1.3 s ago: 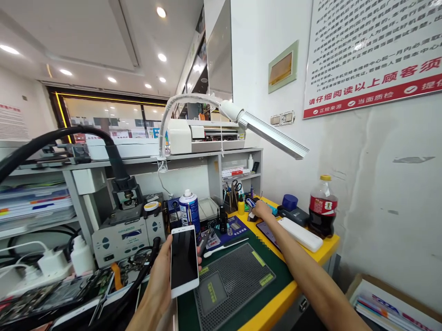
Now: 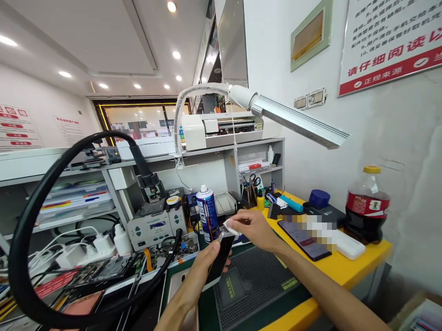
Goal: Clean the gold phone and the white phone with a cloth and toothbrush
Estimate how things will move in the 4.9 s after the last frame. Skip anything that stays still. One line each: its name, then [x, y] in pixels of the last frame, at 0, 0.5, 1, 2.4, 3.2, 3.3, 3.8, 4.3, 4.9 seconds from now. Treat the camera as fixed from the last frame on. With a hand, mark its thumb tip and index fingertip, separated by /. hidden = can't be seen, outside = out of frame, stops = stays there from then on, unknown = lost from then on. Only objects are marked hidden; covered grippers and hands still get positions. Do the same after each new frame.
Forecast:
white phone: [220, 257] [224, 248] [215, 241] [219, 241] [212, 258] [210, 256] [206, 253] [211, 233] [221, 240]
small white cloth: [230, 227] [238, 226] [236, 234] [226, 241] hidden hidden hidden [232, 222] [230, 225]
left hand: [221, 239]/[230, 239] [228, 252]/[229, 232] [223, 246]/[206, 225] [229, 250]/[217, 227] [201, 231]/[212, 244] [198, 230]/[212, 239] [181, 231]/[206, 229] [204, 236]/[200, 234] [215, 250]/[217, 235]
right hand: [227, 222]/[226, 226] [232, 222]/[230, 226] [229, 224]/[232, 235] [226, 239]/[221, 240] [219, 294]/[214, 278] [217, 291]/[213, 274] [207, 263]/[206, 266] [232, 223]/[224, 219] [230, 244]/[225, 236]

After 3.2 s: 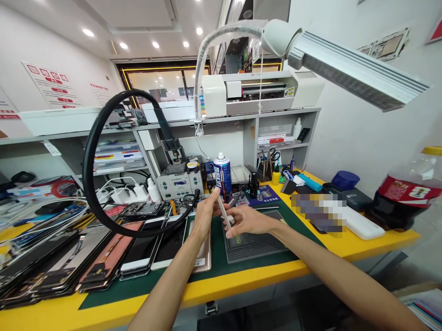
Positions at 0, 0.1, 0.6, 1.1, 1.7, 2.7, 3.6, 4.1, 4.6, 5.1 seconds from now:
white phone: [224, 212] [222, 211] [219, 208] [225, 193] [234, 199] [232, 202] stops
left hand: [216, 190]/[225, 203] [214, 189]/[225, 199] [199, 188]/[220, 191] [218, 194]/[215, 192] [228, 206]/[230, 195] [226, 205]/[231, 201] [226, 207]/[230, 203] [224, 207]/[229, 203] [218, 193]/[230, 196] [229, 205]/[231, 198]
right hand: [228, 237]/[225, 227] [227, 235]/[224, 224] [220, 215]/[218, 218] [245, 187]/[238, 185] [241, 203]/[237, 196] [236, 206]/[234, 199] [238, 207]/[233, 200] [237, 207]/[233, 201] [237, 208]/[233, 200] [238, 200]/[239, 185]

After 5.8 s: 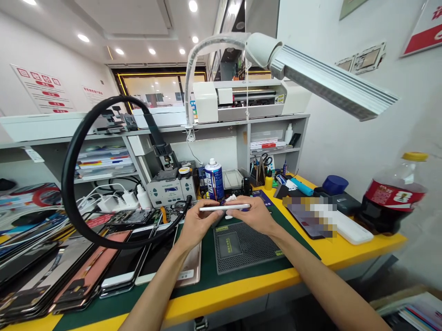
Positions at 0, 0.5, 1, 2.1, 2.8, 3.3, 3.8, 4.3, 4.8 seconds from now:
white phone: [224, 208] [225, 210] [225, 208] [224, 202] [224, 204] [227, 205] [222, 207] [218, 217] [215, 203]
small white cloth: [231, 199] [231, 200] [231, 198] [235, 193] [236, 191] [238, 203] [241, 215] [244, 228] [232, 223]
left hand: [221, 212]/[219, 205] [220, 214]/[221, 206] [219, 211]/[221, 204] [213, 206]/[213, 203] [206, 198]/[215, 200] [206, 197]/[212, 200] [205, 198]/[211, 198] [206, 203]/[210, 204] [212, 207]/[219, 202]
right hand: [228, 213]/[224, 206] [229, 215]/[224, 207] [231, 211]/[224, 205] [234, 204]/[231, 200] [241, 195]/[232, 198] [245, 190]/[233, 197] [238, 193]/[235, 209] [231, 211]/[235, 230] [227, 207]/[222, 222]

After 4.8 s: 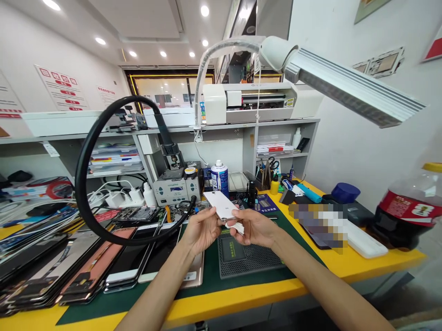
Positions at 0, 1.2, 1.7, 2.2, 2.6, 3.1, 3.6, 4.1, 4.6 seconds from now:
white phone: [221, 205] [212, 202] [232, 219] [231, 225] [233, 226] [236, 220] [238, 216] [236, 212] [234, 214]
small white cloth: [238, 227] [238, 201] [230, 205] [228, 211] [230, 211] [251, 207] [248, 203] [245, 198] [242, 202]
left hand: [217, 209]/[225, 205] [226, 213]/[212, 198] [230, 227]/[228, 208] [234, 225]/[233, 214] [232, 226]/[231, 213] [241, 236]/[233, 207] [239, 223]/[239, 222] [228, 217]/[234, 211] [228, 219]/[231, 208]
right hand: [232, 210]/[227, 225] [231, 211]/[230, 200] [226, 222]/[221, 207] [227, 227]/[218, 216] [229, 225]/[219, 218] [243, 198]/[243, 217] [247, 193]/[242, 199] [243, 214]/[240, 207] [240, 217]/[235, 212]

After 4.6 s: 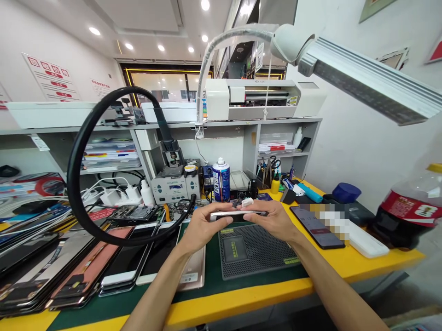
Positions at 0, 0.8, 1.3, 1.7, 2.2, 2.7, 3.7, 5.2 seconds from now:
white phone: [238, 213] [230, 221] [231, 215] [237, 225] [238, 226] [235, 215] [228, 209] [231, 212]
small white cloth: [247, 201] [235, 210] [246, 203] [235, 211] [237, 216] [243, 206] [244, 205] [240, 206]
left hand: [233, 219]/[235, 207] [232, 223]/[239, 216] [233, 219]/[238, 217] [229, 224]/[239, 224] [232, 225]/[237, 223] [224, 217]/[228, 214] [221, 210]/[218, 197] [231, 214]/[229, 203]
right hand: [245, 217]/[240, 211] [235, 224]/[227, 218] [243, 219]/[237, 212] [234, 230]/[228, 221] [236, 229]/[228, 226] [240, 221]/[237, 215] [240, 218]/[236, 213] [239, 220]/[231, 212]

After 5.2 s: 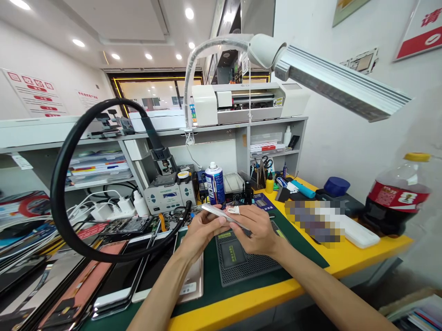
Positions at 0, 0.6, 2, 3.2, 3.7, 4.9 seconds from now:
left hand: [225, 219]/[223, 208] [224, 217]/[223, 207] [230, 229]/[224, 204] [220, 210]/[230, 210] [221, 211]/[227, 209] [224, 215]/[217, 206]

